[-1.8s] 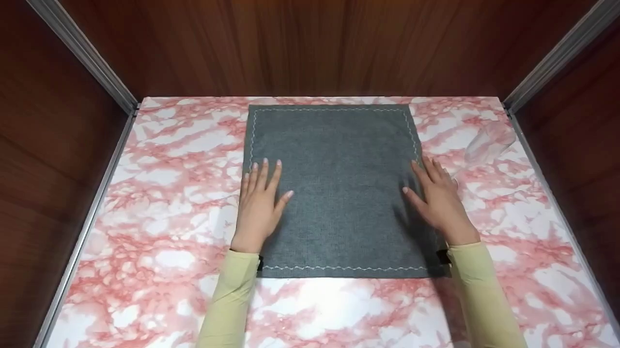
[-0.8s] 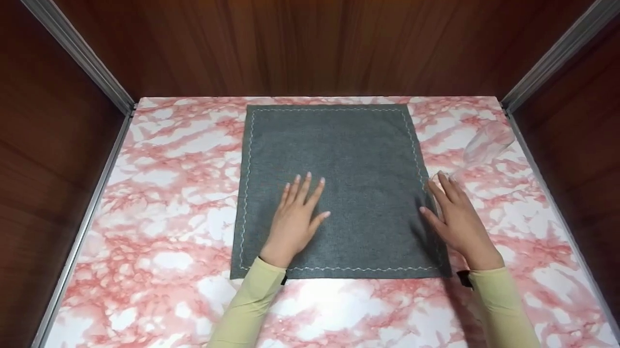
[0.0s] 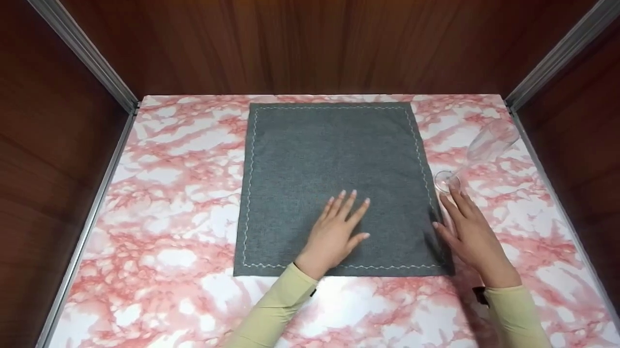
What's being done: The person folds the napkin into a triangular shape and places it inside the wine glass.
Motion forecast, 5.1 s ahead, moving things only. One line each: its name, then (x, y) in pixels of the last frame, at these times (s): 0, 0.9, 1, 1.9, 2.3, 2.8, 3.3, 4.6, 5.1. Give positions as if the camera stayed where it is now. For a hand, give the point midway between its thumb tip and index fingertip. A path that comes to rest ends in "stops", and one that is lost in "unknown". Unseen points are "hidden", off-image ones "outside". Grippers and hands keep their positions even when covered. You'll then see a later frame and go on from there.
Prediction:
right hand: (442, 206) (447, 226) (446, 228) (434, 248) (431, 255) (431, 258) (435, 256) (446, 239) (446, 223)

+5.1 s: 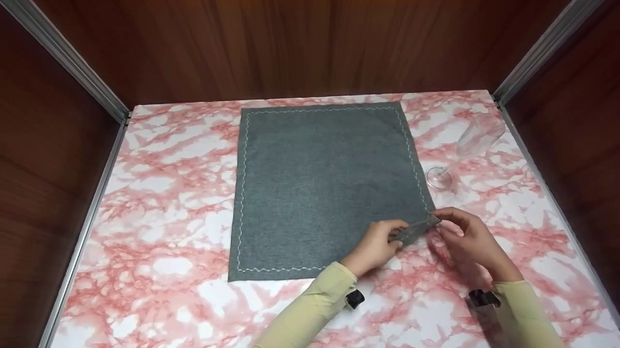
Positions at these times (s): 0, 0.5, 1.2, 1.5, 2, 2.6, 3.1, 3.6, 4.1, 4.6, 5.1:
grey cloth napkin with white stitching: (327, 186) (322, 184) (319, 183) (318, 186) (314, 190) (313, 188) (312, 186) (310, 183) (309, 177) (306, 172) (304, 169)
left hand: (410, 231) (389, 219) (355, 196) (347, 196) (332, 200) (322, 186) (315, 167) (302, 157) (289, 134) (278, 118) (271, 109)
right hand: (438, 219) (426, 208) (410, 190) (411, 203) (401, 201) (389, 185) (380, 175) (382, 181) (383, 160) (373, 139) (361, 129)

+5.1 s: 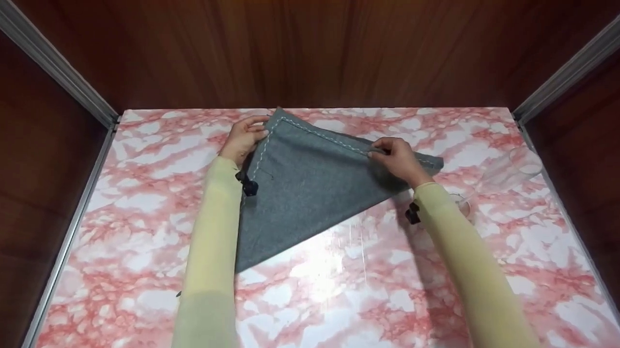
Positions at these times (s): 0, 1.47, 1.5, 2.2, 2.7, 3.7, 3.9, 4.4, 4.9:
grey cloth napkin with white stitching: (308, 186) (299, 189) (299, 188) (298, 186) (297, 187) (309, 221) (308, 220) (308, 219) (307, 213)
left hand: (275, 123) (265, 145) (265, 145) (261, 138) (256, 153) (266, 175) (267, 174) (272, 168) (267, 163)
right hand: (373, 149) (373, 142) (372, 142) (372, 135) (379, 139) (399, 190) (384, 180) (349, 160) (346, 143)

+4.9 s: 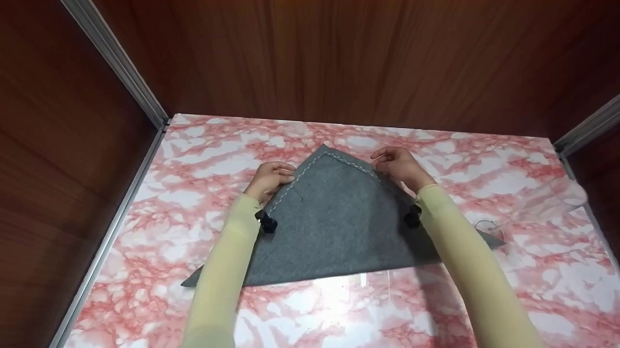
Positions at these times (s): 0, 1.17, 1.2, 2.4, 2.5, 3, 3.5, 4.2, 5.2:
grey cloth napkin with white stitching: (334, 224) (332, 225) (332, 226) (334, 229) (334, 229) (335, 230) (336, 231) (340, 229) (348, 227)
left hand: (300, 172) (268, 204) (266, 206) (227, 247) (224, 249) (216, 263) (206, 272) (205, 258) (207, 241)
right hand: (378, 160) (407, 188) (409, 189) (442, 214) (444, 216) (458, 232) (476, 241) (493, 247) (504, 255)

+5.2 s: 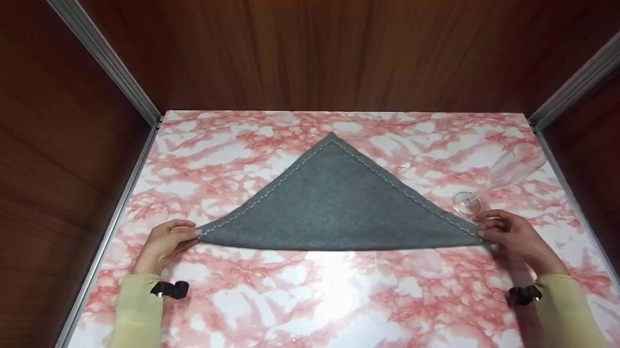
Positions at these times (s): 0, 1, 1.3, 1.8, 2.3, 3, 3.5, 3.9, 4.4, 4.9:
left hand: (203, 225) (286, 223) (337, 245) (346, 254) unknown
right hand: (481, 222) (413, 232) (361, 247) (343, 253) (342, 256) (342, 257) (348, 259) unknown

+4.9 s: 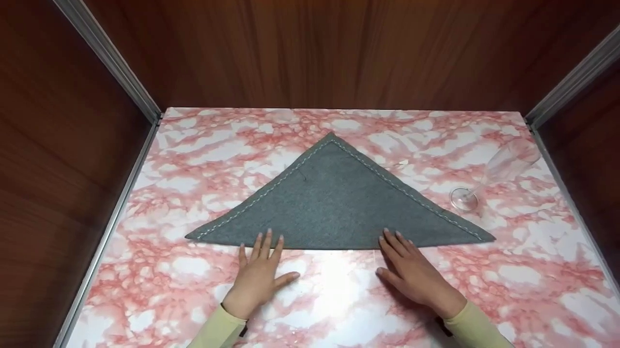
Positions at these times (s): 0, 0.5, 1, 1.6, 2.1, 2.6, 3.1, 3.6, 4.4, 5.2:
left hand: (295, 252) (265, 247) unknown
right hand: (383, 251) (410, 248) (439, 246) (445, 245) (412, 240) (364, 240) (332, 248) (330, 249) (332, 247) (341, 222)

